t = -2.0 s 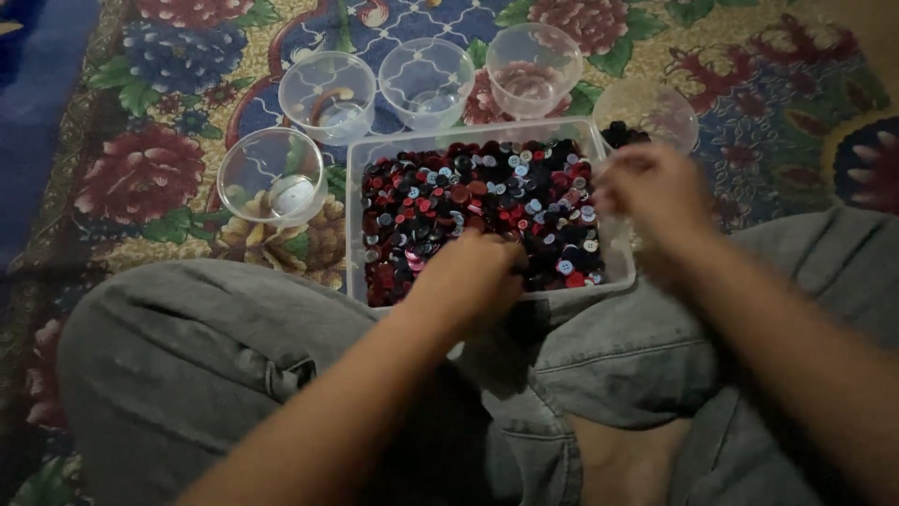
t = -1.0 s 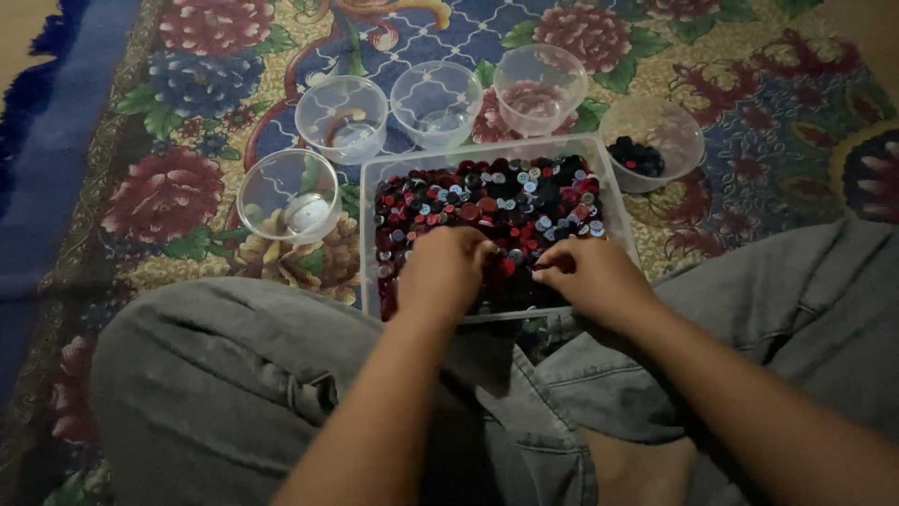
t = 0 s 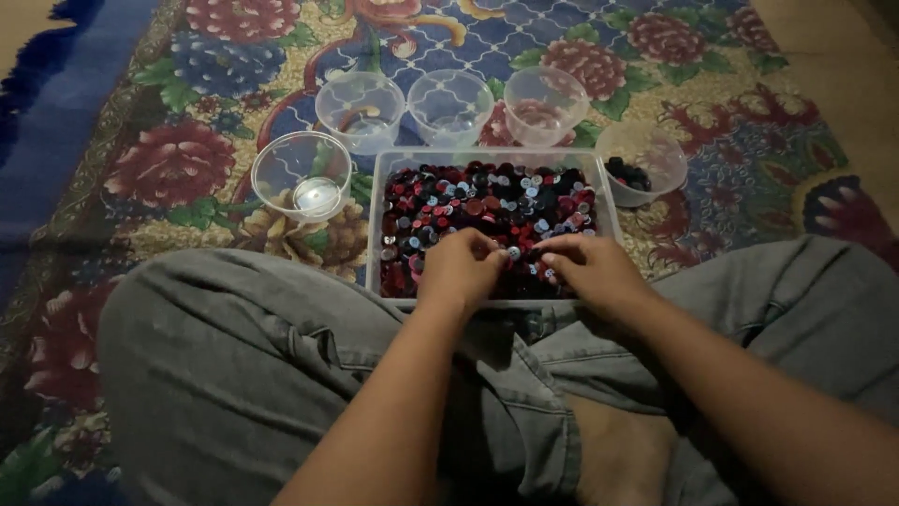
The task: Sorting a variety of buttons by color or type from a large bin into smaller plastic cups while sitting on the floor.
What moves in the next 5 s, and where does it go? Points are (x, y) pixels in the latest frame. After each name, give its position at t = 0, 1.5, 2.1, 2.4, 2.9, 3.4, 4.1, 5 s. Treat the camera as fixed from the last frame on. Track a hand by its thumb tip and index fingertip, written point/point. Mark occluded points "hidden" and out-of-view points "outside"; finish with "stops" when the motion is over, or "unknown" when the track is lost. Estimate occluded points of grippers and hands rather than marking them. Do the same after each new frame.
small black button: (535, 253) (582, 211) (647, 163) hidden hidden hidden hidden hidden
small black button: (503, 253) (511, 244) (520, 245) (506, 242) (509, 239) (508, 240) (525, 244) (498, 245)
left hand: (500, 258)/(494, 254) (508, 250)/(505, 246) (517, 249)/(511, 259) (505, 244)/(502, 258) (507, 239)/(504, 256) (506, 241)/(503, 257) (522, 251)/(522, 254) (493, 247)/(492, 245)
right hand: (548, 259)/(540, 246) (590, 210)/(584, 209) (658, 171)/(649, 165) (649, 189)/(646, 187) (617, 204)/(617, 192) (603, 173)/(609, 165) (542, 250)/(533, 251) (546, 253)/(537, 242)

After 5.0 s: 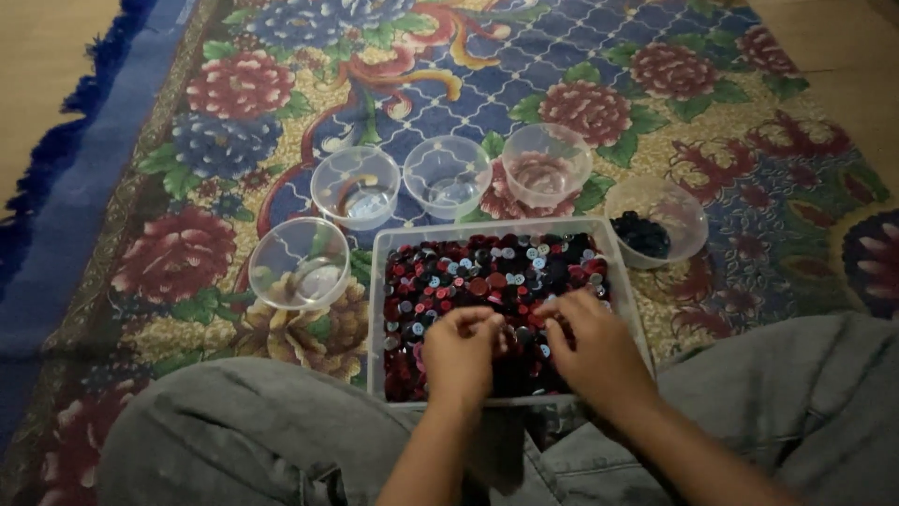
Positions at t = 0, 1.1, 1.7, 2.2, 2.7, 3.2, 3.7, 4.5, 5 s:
small black button: (500, 318) (618, 217) hidden hidden hidden hidden hidden hidden hidden
left hand: (494, 322)/(493, 317) (608, 220)/(600, 218) (465, 319)/(468, 305) (458, 284)/(457, 283) (494, 290)/(491, 279) (498, 312)/(498, 290) (512, 315)/(514, 300) (476, 296)/(475, 285) (496, 288)/(503, 286)
right hand: (554, 329)/(543, 316) (546, 343)/(549, 331) (534, 340)/(534, 329) (540, 339)/(538, 334) (549, 322)/(546, 302) (522, 311)/(521, 296) (534, 299)/(532, 292) (695, 228)/(687, 207) (595, 289)/(568, 278)

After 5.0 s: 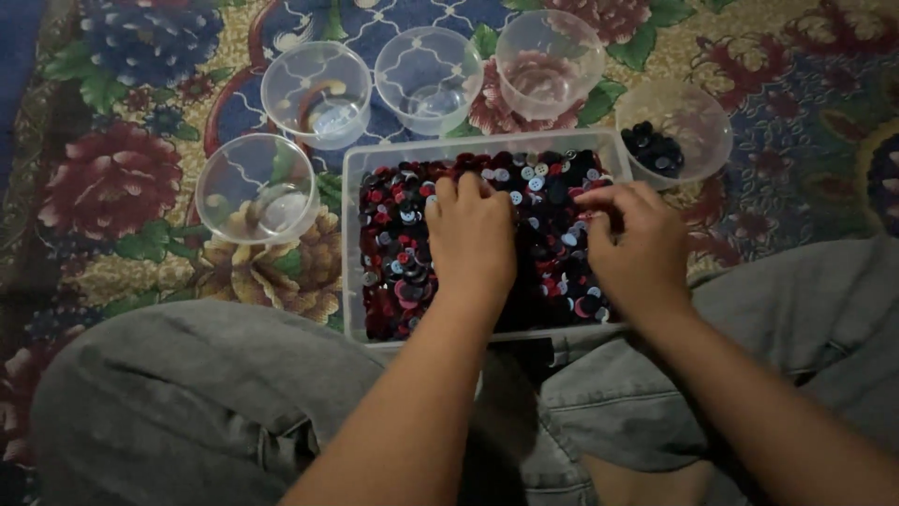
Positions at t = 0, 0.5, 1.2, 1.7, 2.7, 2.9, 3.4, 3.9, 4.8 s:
small black button: hidden hidden hidden hidden (574, 253) (574, 244) (669, 150) hidden hidden
small black button: hidden hidden hidden hidden hidden (498, 194) (484, 200) (480, 202) hidden
left hand: (492, 218)/(501, 217) (605, 146)/(597, 151) (425, 248)/(426, 236) (456, 236)/(466, 228) (493, 269)/(488, 256) (501, 211)/(496, 194) (478, 207)/(486, 212) (477, 211)/(477, 204) (518, 251)/(518, 238)
right hand: (603, 219)/(574, 207) (575, 276)/(581, 266) (579, 251)/(564, 247) (537, 271)/(540, 256) (570, 269)/(570, 245) (581, 257)/(576, 236) (683, 157)/(676, 146) (548, 272)/(522, 271) (559, 272)/(545, 267)

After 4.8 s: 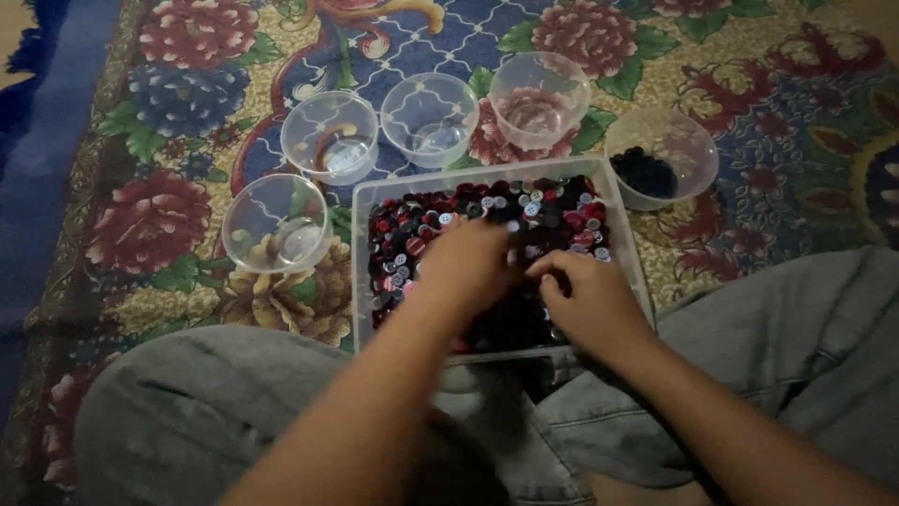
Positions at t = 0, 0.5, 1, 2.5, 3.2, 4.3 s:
small black button: hidden hidden hidden (545, 253) (546, 261) (523, 264)
small black button: hidden hidden hidden (515, 237) (503, 255) (512, 265)
left hand: (507, 267)/(508, 254) (448, 264)/(460, 256) (482, 257)/(483, 252) (513, 248)/(516, 239) (500, 263)/(496, 257) (525, 275)/(517, 266)
right hand: (549, 285)/(535, 281) (557, 280)/(540, 265) (532, 251)/(530, 219) (544, 260)/(553, 263) (548, 260)/(551, 264) (525, 275)/(532, 264)

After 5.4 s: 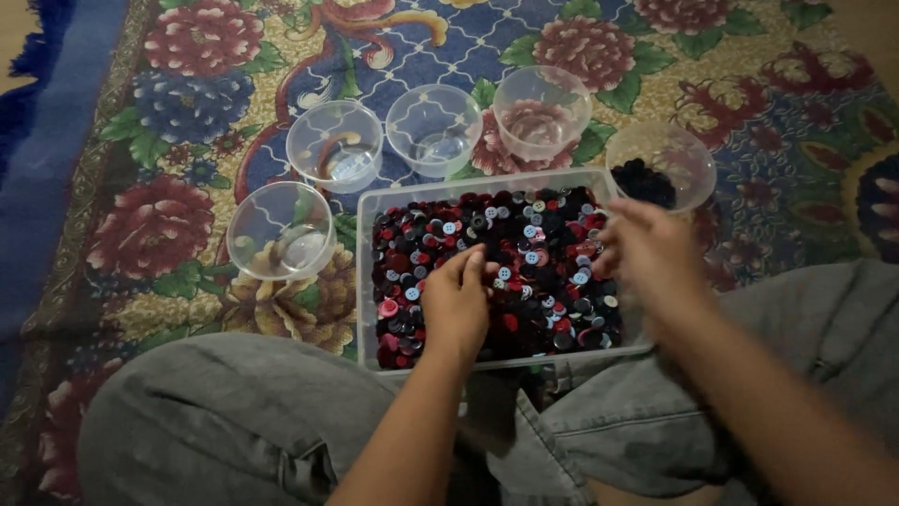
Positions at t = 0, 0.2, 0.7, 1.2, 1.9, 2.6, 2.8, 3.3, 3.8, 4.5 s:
small black button: (482, 249) (502, 252) hidden hidden hidden hidden hidden hidden hidden hidden
small black button: hidden hidden hidden hidden hidden (561, 263) (562, 263) (563, 258) (560, 259) (664, 165)
small black button: hidden hidden hidden hidden hidden hidden hidden hidden (504, 243) (518, 260)
left hand: (478, 259)/(484, 253) (493, 255)/(500, 254) (604, 203)/(594, 175) (480, 277)/(484, 264) (478, 270)/(480, 243) (501, 281)/(504, 261) (501, 273)/(500, 251) (518, 266)/(514, 257) (507, 254)/(500, 256) (514, 269)/(513, 267)
right hand: (615, 223)/(612, 206) (568, 284)/(554, 270) (562, 275)/(575, 265) (577, 276)/(561, 269) (522, 264)/(524, 252) (556, 273)/(562, 262) (557, 271)/(564, 261) (562, 263)/(571, 258) (555, 267)/(569, 262) (669, 171)/(686, 160)

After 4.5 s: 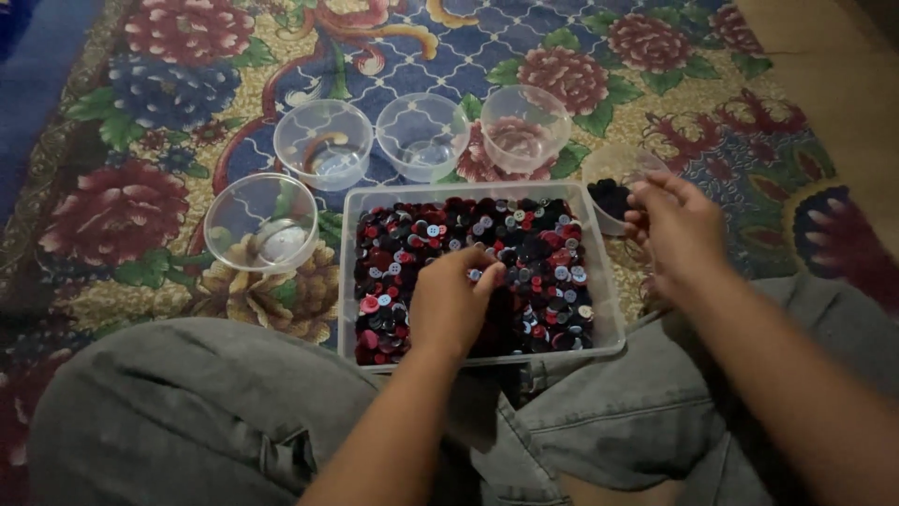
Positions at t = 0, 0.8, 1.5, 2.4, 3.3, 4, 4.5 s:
small black button: (501, 261) (624, 181) hidden hidden hidden hidden hidden
small black button: hidden hidden hidden hidden hidden (529, 253) (608, 218)
left hand: (498, 270)/(496, 268) (614, 191)/(605, 197) (419, 309)/(415, 289) (502, 286)/(476, 231) (467, 261)/(469, 254) (473, 260)/(469, 252) (489, 256)/(486, 257)
right hand: (640, 187)/(653, 179) (537, 334)/(536, 300) (553, 307)/(549, 300) (497, 267)/(501, 273) (538, 287)/(541, 277) (532, 262)/(540, 253) (613, 222)/(594, 229)

